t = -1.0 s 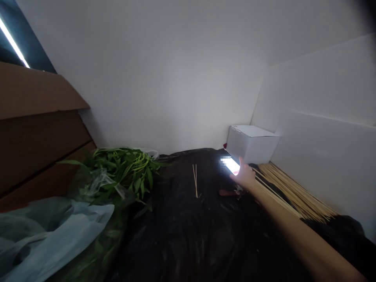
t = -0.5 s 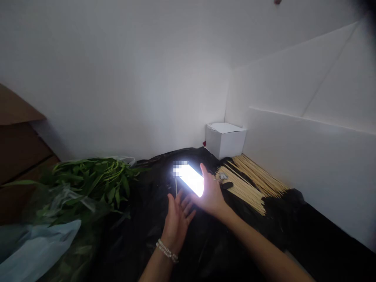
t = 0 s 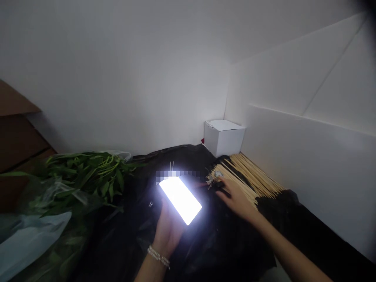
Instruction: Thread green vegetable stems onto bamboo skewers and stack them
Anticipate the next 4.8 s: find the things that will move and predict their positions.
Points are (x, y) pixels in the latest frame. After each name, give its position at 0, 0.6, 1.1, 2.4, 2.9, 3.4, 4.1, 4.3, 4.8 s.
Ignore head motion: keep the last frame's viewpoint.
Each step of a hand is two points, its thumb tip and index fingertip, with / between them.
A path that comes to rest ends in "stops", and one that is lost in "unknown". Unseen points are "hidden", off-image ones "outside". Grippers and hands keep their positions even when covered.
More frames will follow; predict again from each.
smartphone with lit screen: (180, 199) (189, 205) (189, 206) (197, 196) (207, 194) (210, 199) stops
pile of bamboo skewers: (247, 179) (251, 175) (259, 172) (254, 174) stops
small brown and metal tool: (209, 183) (209, 183) (209, 183) (209, 183) (216, 170) stops
single bamboo skewer: (171, 175) (171, 175) (171, 175) (171, 175) (171, 175) (171, 175) (171, 175) (171, 175) (162, 181)
left hand: (169, 195)/(187, 188) (179, 198)/(191, 193) (178, 198)/(191, 195) (190, 186)/(204, 186) (199, 187)/(209, 187) (181, 239)/(174, 216) outside (112, 280)/(123, 266) (76, 172)/(81, 173)
right hand: (219, 193)/(217, 178) (229, 184)/(226, 174) (245, 172)/(243, 164) (238, 187)/(235, 188) (224, 169)/(219, 166) (228, 187)/(221, 178) (211, 192)/(205, 189) (176, 186)/(175, 187) (172, 187)/(169, 186)

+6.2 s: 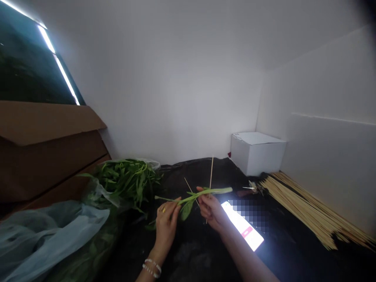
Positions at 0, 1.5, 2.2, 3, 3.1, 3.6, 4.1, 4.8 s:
single bamboo skewer: (211, 184) (210, 185) (184, 182) (198, 199) (197, 205) (189, 203) (196, 207) (196, 222)
single bamboo skewer: (195, 199) (194, 207) (193, 201) (193, 196) (193, 199) (196, 203) (199, 205) (194, 194)
thick green vegetable stalk: (203, 193) (189, 197) (156, 198) (157, 243) (157, 243) (157, 243) (157, 243) hidden
leafy green sprig: hidden hidden hidden outside outside (178, 245) outside (159, 258)
left hand: (179, 208)/(181, 200) (152, 218)/(161, 221) (127, 209)/(118, 224) (113, 233)/(115, 232) (138, 229)/(142, 231) (184, 231)/(189, 219) (150, 226)/(156, 231) (155, 230)/(159, 230)
right hand: (202, 197)/(199, 193) (181, 197)/(177, 187) (158, 188)/(159, 189) (190, 212)/(189, 209) (186, 217)/(184, 221) (183, 242)/(181, 246) (192, 239)/(196, 247) (201, 232)/(204, 240)

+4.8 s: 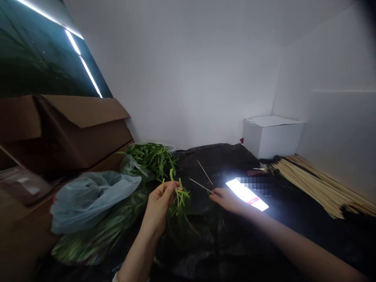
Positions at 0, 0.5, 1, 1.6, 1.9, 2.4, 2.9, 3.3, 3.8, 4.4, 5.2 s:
smartphone with lit screen: (247, 194) (247, 194) (247, 194) (247, 194) (247, 194) (247, 194) (247, 194) (247, 194) (238, 186) (265, 180) (268, 184)
single bamboo skewer: (207, 190) (212, 200) (210, 202) (207, 202) (206, 204) (211, 209) (216, 210) (218, 202) (209, 172) (209, 163) (198, 163)
leafy green sprig: (179, 200) (175, 208) (173, 209) (172, 209) (172, 210) (177, 214) (184, 213) (192, 210) (184, 177) (186, 169) (183, 172)
left hand: (176, 182)/(179, 185) (177, 185)/(178, 179) (176, 187)/(179, 185) (176, 188)/(180, 187) (177, 189)/(180, 192) (182, 192)/(184, 193) (188, 194)/(187, 205) (193, 195)/(192, 207) (183, 170)/(185, 173) (187, 168)/(189, 171) (191, 172)/(190, 179)
right hand: (211, 195)/(213, 201) (232, 217)/(223, 207) (232, 222)/(223, 207) (232, 221)/(221, 207) (232, 222)/(219, 209) (230, 226)/(217, 224) (226, 224)/(213, 227) (229, 213)/(218, 212) (240, 198)/(247, 176) (264, 188)/(281, 170) (216, 192)/(208, 192)

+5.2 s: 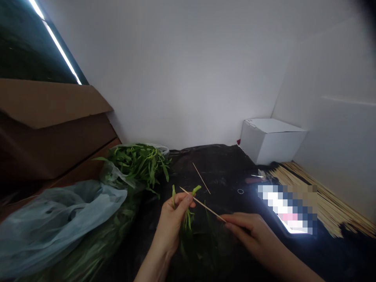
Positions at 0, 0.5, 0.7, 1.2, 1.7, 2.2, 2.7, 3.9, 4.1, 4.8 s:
single bamboo skewer: (214, 214) (231, 192) (235, 184) (227, 191) (237, 201) stops
single bamboo skewer: (201, 179) (201, 179) (201, 179) (201, 179) (195, 171) (200, 214) (201, 184) (201, 223) (202, 223) (205, 227)
leafy green sprig: (189, 219) (198, 199) (222, 203) (213, 202) stops
thin green stem with long leaf: hidden (166, 237) (158, 237) (179, 223) (174, 222) (168, 229) (182, 246) (157, 248) (158, 248) (162, 245)
left hand: (193, 197)/(191, 205) (173, 192)/(176, 188) (160, 191)/(165, 191) (171, 197)/(170, 195) (173, 194)/(174, 192) (166, 195)/(167, 194) (194, 219)/(192, 215) (164, 204)/(167, 200) (165, 204)/(167, 201) (170, 208)/(173, 206)
right hand: (225, 226)/(213, 223) (240, 202)/(230, 201) (243, 190)/(238, 194) (228, 186)/(227, 189) (199, 174)/(200, 173) (210, 226)/(203, 222) (192, 201)/(189, 206) (213, 237)/(199, 222) (216, 237)/(200, 223) (220, 240)/(201, 226)

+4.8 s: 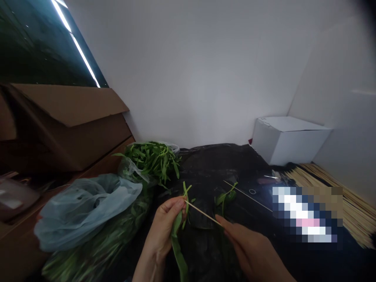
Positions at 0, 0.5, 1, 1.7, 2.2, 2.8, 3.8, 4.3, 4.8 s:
single bamboo skewer: (250, 197) (250, 197) (250, 197) (250, 197) (250, 197) (219, 194) (241, 178) (238, 171) (237, 181)
single bamboo skewer: (216, 222) (212, 216) (228, 202) (239, 197) (238, 193) (211, 188) (240, 170) (236, 175) (216, 179)
thick green vegetable stalk: (187, 204) (187, 204) (187, 204) (187, 204) (187, 204) (190, 195) hidden hidden hidden
leafy green sprig: (226, 198) (226, 198) (226, 198) (226, 198) (226, 198) (208, 200) (224, 193) (221, 194) (218, 197)
thin green stem with long leaf: (176, 233) (187, 229) (189, 239) (190, 210) (190, 198) (190, 204) hidden hidden hidden
left hand: (184, 200)/(186, 199) (194, 205)/(194, 206) (194, 201)/(192, 204) (217, 204)/(214, 201) (193, 185)/(189, 189) (191, 193)/(184, 196) unknown
right hand: (233, 235)/(213, 219) (224, 230)/(210, 215) (225, 208)/(231, 214) (239, 202)/(244, 211) (240, 201)/(243, 207) (215, 195)/(215, 194) (245, 181)/(248, 185) (240, 178)/(240, 180) (220, 181)/(219, 185)

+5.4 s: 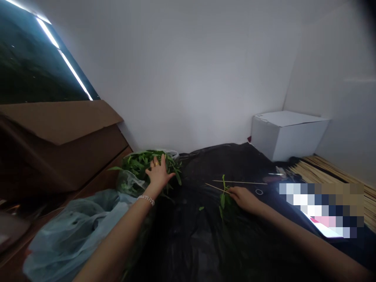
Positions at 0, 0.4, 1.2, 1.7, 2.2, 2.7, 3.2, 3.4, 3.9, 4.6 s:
single bamboo skewer: (226, 192) (228, 193) (230, 190) (234, 198) (238, 194) (238, 196) (252, 182) (272, 172) (267, 162) (243, 174)
bunch of leafy green stems: (154, 166) (159, 164) (173, 212) (174, 216) stops
long leafy green stalk: hidden hidden hidden (185, 203) (153, 179) (135, 163) (148, 126) (185, 165) (222, 217) (204, 212)
left hand: (173, 172)/(164, 155) (153, 155)/(156, 145) (143, 225)/(160, 210) (187, 208)/(186, 209) (156, 176)/(154, 178) (119, 132)/(122, 135) (142, 109)/(145, 109) (180, 131)/(184, 134) (227, 197)/(231, 202) (214, 193)/(214, 201)
right hand: (231, 194)/(226, 196) (231, 195)/(227, 196) (234, 193)/(228, 191) (242, 203)/(233, 201) (246, 201)/(239, 199) (243, 202)/(238, 202) (251, 190)/(245, 188) (261, 174)/(250, 174) (239, 173)/(233, 176) (229, 182)/(225, 183)

